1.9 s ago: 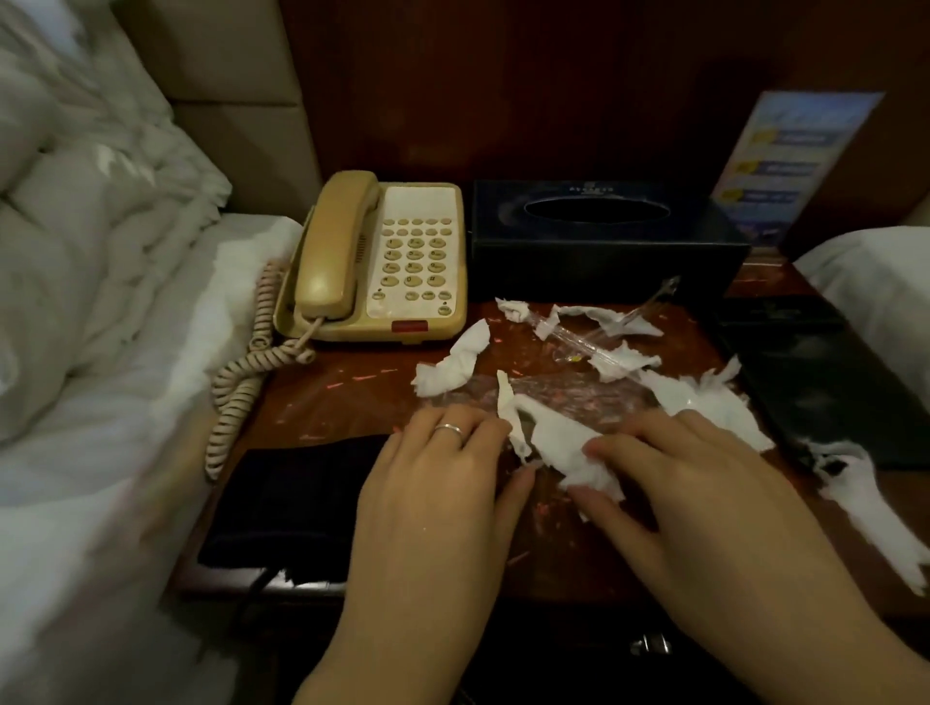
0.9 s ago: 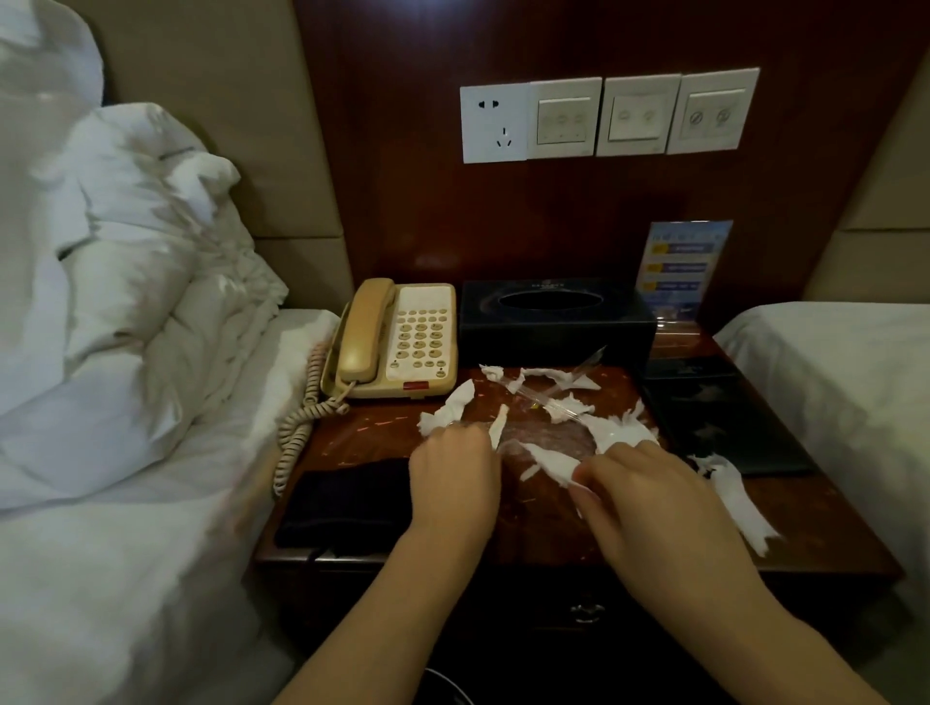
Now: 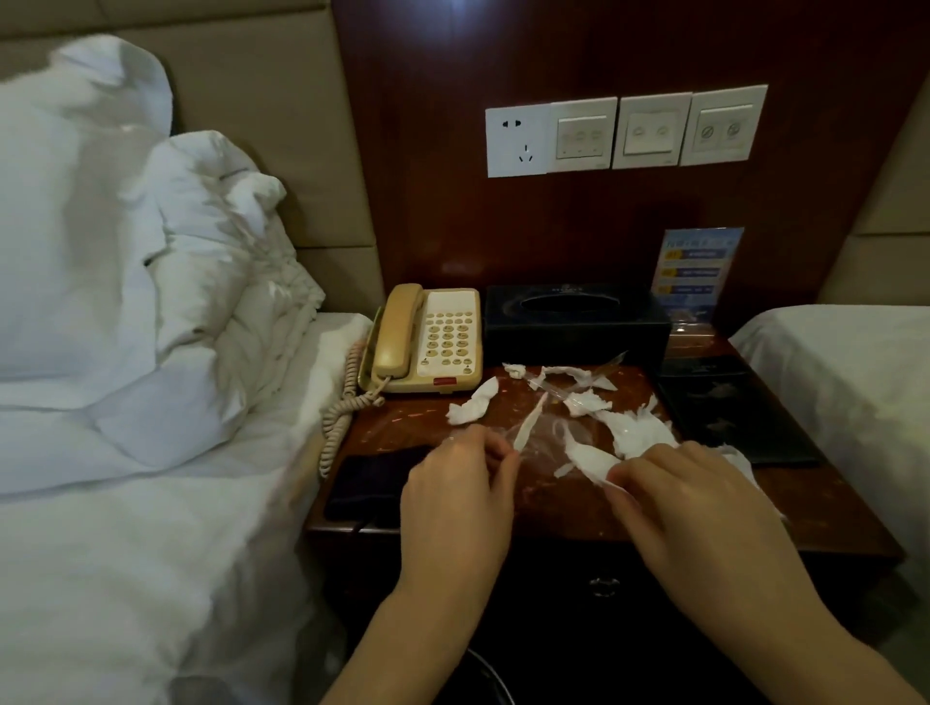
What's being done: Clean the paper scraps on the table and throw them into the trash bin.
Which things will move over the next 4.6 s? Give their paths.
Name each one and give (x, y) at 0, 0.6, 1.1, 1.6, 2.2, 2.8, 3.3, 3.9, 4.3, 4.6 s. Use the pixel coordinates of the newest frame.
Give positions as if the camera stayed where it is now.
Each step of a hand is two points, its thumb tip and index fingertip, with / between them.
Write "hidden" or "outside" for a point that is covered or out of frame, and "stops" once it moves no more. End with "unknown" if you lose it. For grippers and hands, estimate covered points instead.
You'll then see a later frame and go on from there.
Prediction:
clear plastic wrapper with thin paper strip: (532, 427) outside hidden hidden hidden hidden hidden hidden hidden hidden
white tissue scrap: (591, 461) outside outside hidden hidden hidden hidden hidden hidden hidden
large white tissue scrap: (638, 432) (638, 432) (638, 432) (638, 432) (625, 434) (617, 438) (601, 439) (467, 666) outside outside
clear straw wrapper with tissue bit: (581, 400) (581, 400) (581, 400) (581, 400) (581, 400) (581, 406) (507, 399) (381, 704) outside outside
left hand: (519, 440)/(516, 445) outside outside (475, 632)/(470, 586) (584, 422)/(595, 396) (567, 398)/(576, 380) (501, 446)/(512, 412) outside outside/(378, 703) outside
right hand: (608, 513)/(607, 497) outside outside (558, 697)/(546, 611) (648, 447)/(627, 405) (623, 422)/(604, 405) (625, 473)/(614, 449) outside outside outside

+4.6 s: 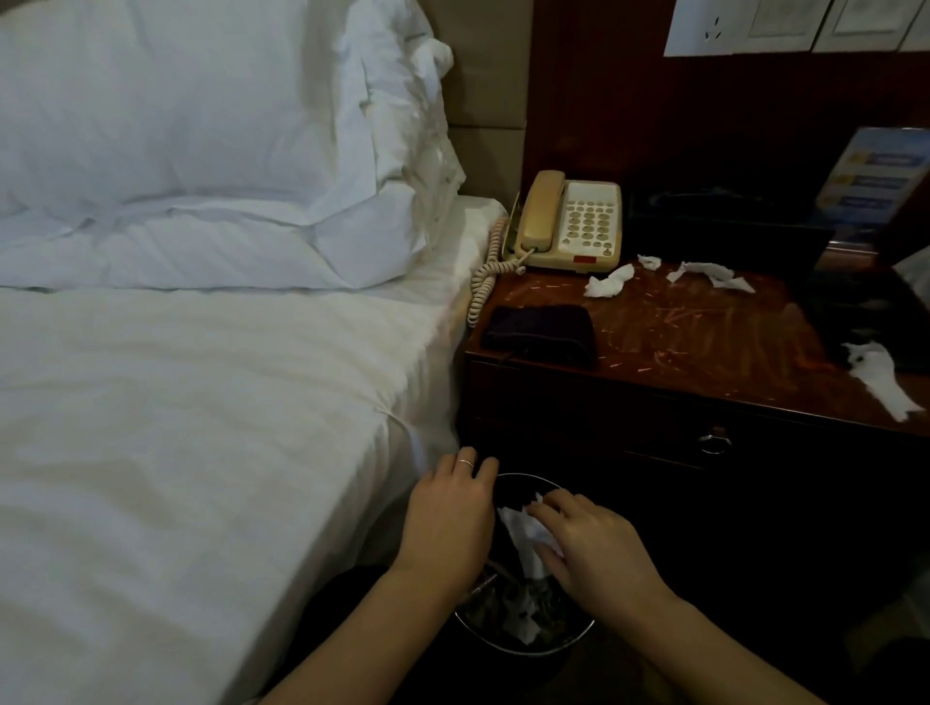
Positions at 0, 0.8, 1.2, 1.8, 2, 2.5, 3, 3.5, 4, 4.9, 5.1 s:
long white tissue scrap: (882, 379) (882, 379) (855, 379) (867, 367) (880, 346) (695, 424) (565, 535) hidden hidden hidden hidden
twisted white tissue strip: (712, 275) (712, 275) (742, 285) (728, 304) (731, 298) (599, 435) hidden hidden hidden hidden hidden
crumpled white tissue scrap: (610, 282) (610, 282) (610, 282) (610, 282) (610, 282) (610, 282) (610, 282) (610, 282) (610, 282) (629, 254) (620, 257)
left hand: (478, 538)/(489, 496) (777, 320)/(769, 292) (763, 278)/(756, 253) (722, 286)/(724, 290) (721, 283)/(729, 285) (577, 474)/(595, 458) (495, 519)/(500, 462) (513, 545)/(505, 481) (646, 301)/(636, 274) (627, 247)/(626, 246) (618, 249)/(618, 247)
right hand: (539, 570)/(534, 528) (896, 406)/(905, 355) (858, 432)/(856, 386) (876, 387)/(886, 367) (883, 360)/(896, 343) (702, 424)/(706, 417) (565, 557)/(568, 540) (572, 540)/(563, 482) (735, 363)/(730, 308) (649, 254)/(648, 256) (652, 258)/(652, 263)

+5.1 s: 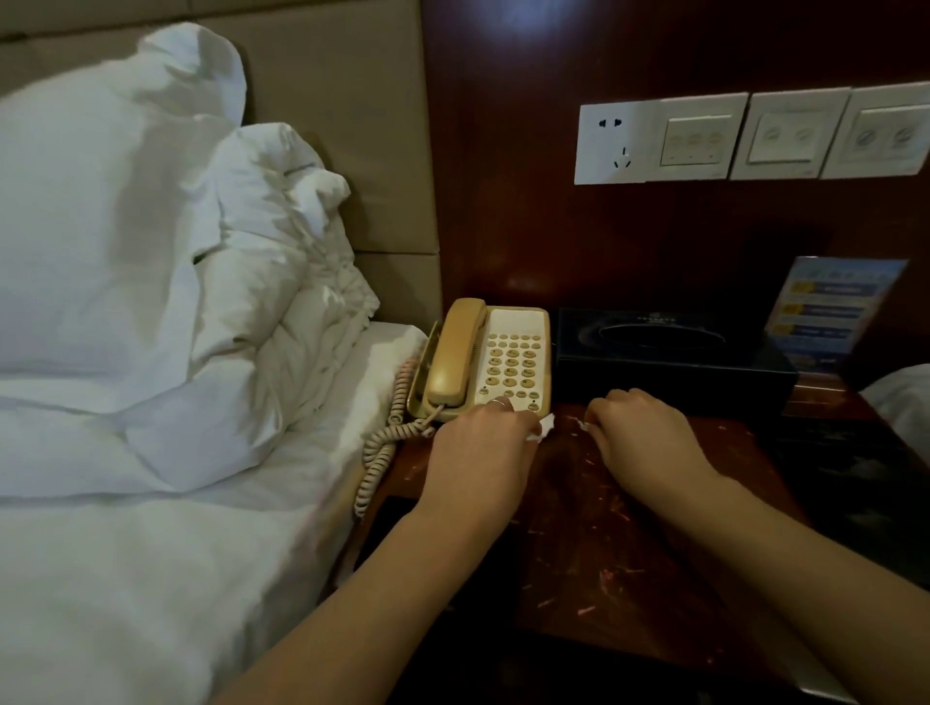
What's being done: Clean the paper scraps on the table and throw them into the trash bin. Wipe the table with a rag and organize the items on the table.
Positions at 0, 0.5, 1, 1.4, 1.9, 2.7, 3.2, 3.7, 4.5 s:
crumpled white tissue scrap: (542, 427) outside hidden hidden hidden hidden hidden hidden hidden
tiny white tissue scrap: (581, 424) (596, 666) outside hidden hidden hidden hidden hidden hidden
black leather notepad holder: (857, 487) (857, 487) (857, 487) (857, 487) (857, 487) (857, 487) (861, 497) (926, 445) (672, 344)
left hand: (537, 420)/(540, 410) outside outside outside outside (832, 486)/(799, 463) (898, 501)/(843, 453) outside/(816, 434) (704, 361)/(629, 314)
right hand: (586, 414)/(588, 417) outside/(615, 696) outside outside outside (875, 508)/(901, 493) (872, 513)/outside outside (773, 354)/(771, 345)

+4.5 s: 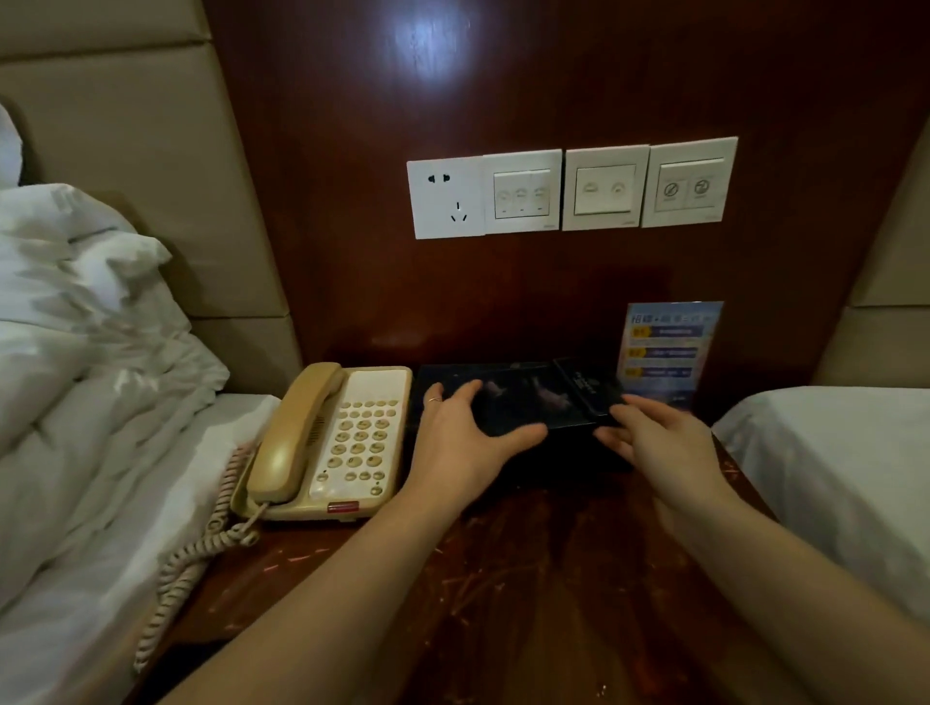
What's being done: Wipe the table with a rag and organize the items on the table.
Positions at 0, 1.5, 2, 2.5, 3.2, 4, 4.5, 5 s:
blue acrylic sign stand: (666, 356) (531, 294) (509, 323) stops
dark cloth rag: (177, 672) (177, 672) (177, 672) (177, 672) outside outside outside outside
left hand: (543, 423)/(478, 373) (486, 423)/(485, 395) (464, 452)/(479, 395) (273, 663)/(280, 601) outside/(204, 703) outside unknown
right hand: (613, 406)/(616, 394) (557, 293)/(551, 277) (529, 330)/(561, 305) (286, 661)/(300, 597) outside/(235, 696) unknown

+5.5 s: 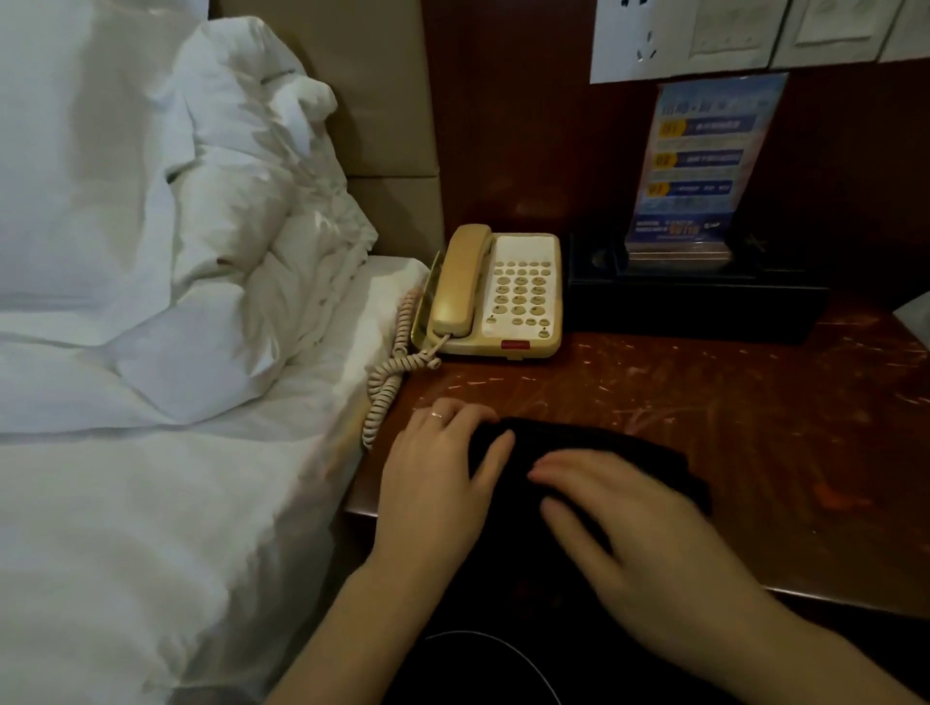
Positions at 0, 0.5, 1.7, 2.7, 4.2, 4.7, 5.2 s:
dark cloth rag: (581, 480) (544, 473) (535, 454) (532, 445) (531, 436) (557, 445) (628, 440)
coiled beige telephone cord: (392, 371) (392, 371) (392, 371) (389, 364) (389, 369) (404, 370) (411, 345)
left hand: (512, 430)/(501, 410) (428, 441)/(432, 420) (400, 433)/(396, 400) (389, 382)/(381, 351) (380, 417)/(389, 369) (405, 420)/(412, 380) (461, 407)/(434, 364)
right hand: (534, 503)/(508, 466) (484, 498)/(451, 441) (419, 415)/(443, 367) (429, 434)/(446, 377) (429, 422)/(456, 369) (459, 416)/(484, 368) (511, 427)/(511, 373)

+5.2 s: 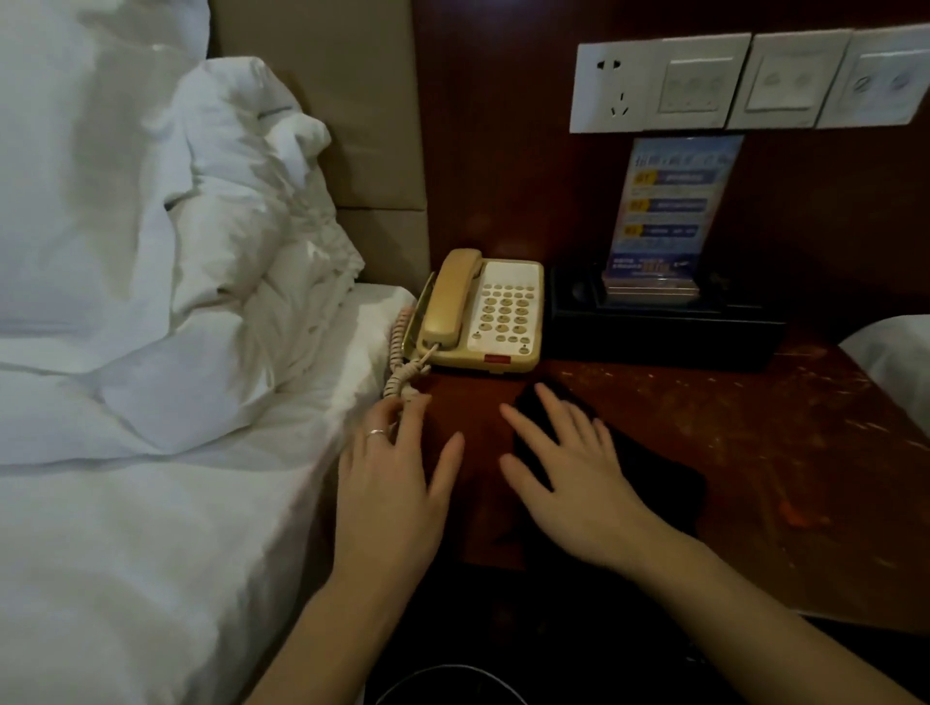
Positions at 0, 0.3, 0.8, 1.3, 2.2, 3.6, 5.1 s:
dark cloth rag: (610, 465) (654, 449) (612, 441) (698, 465) (631, 531) (779, 533) outside
left hand: (454, 435)/(426, 393) (519, 425)/(512, 398) (511, 423)/(514, 410) (513, 421)/(514, 413) (542, 454)/(558, 443) (542, 521)/(545, 479) (765, 466)/(750, 445)
right hand: (501, 454)/(500, 401) (576, 402)/(578, 359) (538, 398)/(534, 363) (623, 418)/(622, 383) (510, 533)/(515, 462) (697, 515)/(670, 450) (888, 502)/(825, 439)

